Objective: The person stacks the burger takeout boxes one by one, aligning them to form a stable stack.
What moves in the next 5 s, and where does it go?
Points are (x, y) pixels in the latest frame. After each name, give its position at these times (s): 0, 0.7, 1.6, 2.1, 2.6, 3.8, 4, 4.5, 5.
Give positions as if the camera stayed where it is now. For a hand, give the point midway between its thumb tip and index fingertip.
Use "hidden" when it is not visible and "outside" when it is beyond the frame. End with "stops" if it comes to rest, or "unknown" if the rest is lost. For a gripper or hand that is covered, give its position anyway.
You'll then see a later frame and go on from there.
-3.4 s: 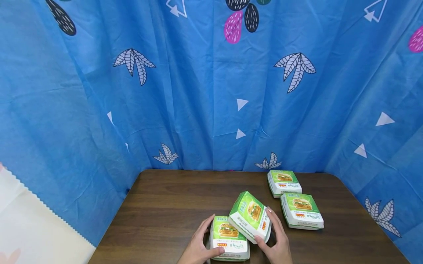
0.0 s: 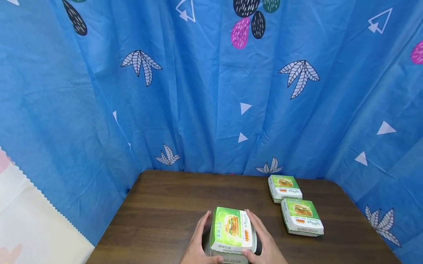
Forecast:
right hand: (243, 229) (242, 229) (244, 230) (249, 227) (256, 222) (276, 218) (280, 218) (291, 220) (297, 222)

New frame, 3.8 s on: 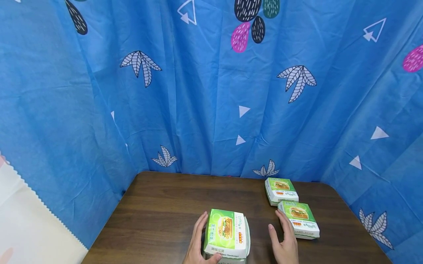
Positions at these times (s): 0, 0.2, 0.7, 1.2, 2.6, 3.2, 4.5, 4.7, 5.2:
green and white burger box: (299, 219) (299, 219) (299, 219) (297, 219) (295, 219) (294, 219) (292, 221) (291, 220) (288, 220)
right hand: (274, 220) (277, 220) (288, 223) (293, 224) (306, 226) (305, 227) (303, 228) stops

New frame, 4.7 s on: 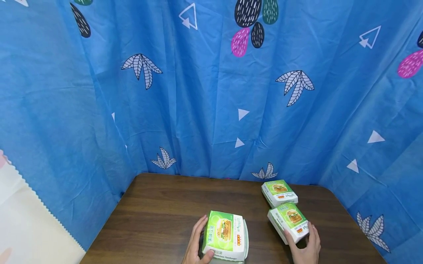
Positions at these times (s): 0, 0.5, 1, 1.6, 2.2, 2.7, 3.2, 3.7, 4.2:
green and white burger box: (289, 222) (286, 222) (284, 220) (280, 217) (277, 213) (269, 212) (254, 215) (249, 216) (242, 218)
right hand: (301, 230) (299, 230) (296, 227) (292, 223) (290, 219) (282, 218) (267, 221) (260, 221) (254, 221)

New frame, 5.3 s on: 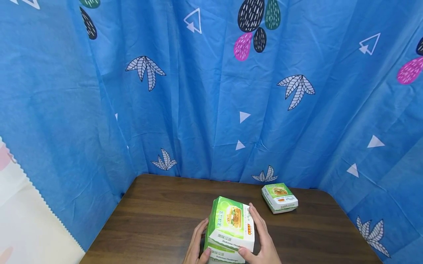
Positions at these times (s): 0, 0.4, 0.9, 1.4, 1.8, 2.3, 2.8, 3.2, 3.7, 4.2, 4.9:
left hand: (207, 238) (207, 237) (206, 237) (203, 233) (201, 229) (203, 223) (205, 221) (208, 218) (211, 215) (215, 214) (217, 218)
right hand: (245, 226) (243, 227) (247, 225) (257, 220) (264, 217) (269, 213) (273, 209) (276, 205) (282, 202) (284, 204) (284, 205)

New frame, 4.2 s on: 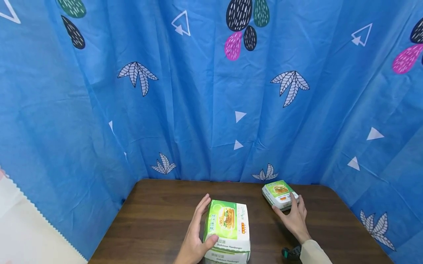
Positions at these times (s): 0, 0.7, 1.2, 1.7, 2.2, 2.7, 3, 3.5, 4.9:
green and white burger box: (280, 194) (279, 195) (279, 196) (279, 199) (278, 201) (280, 202) (280, 202) (280, 199) (270, 192)
right hand: (285, 202) (286, 204) (285, 205) (285, 207) (285, 210) (287, 211) (287, 212) (287, 209) (283, 202)

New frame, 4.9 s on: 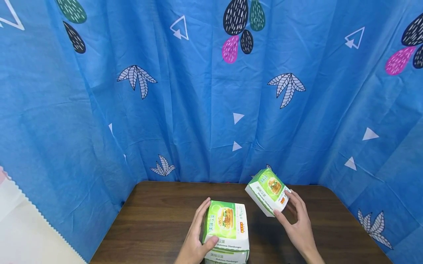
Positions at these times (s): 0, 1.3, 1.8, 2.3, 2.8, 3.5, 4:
green and white burger box: (268, 191) (248, 194) (237, 202) (232, 206) (228, 208) (228, 209) hidden
right hand: (281, 202) (267, 204) (256, 210) (250, 213) stops

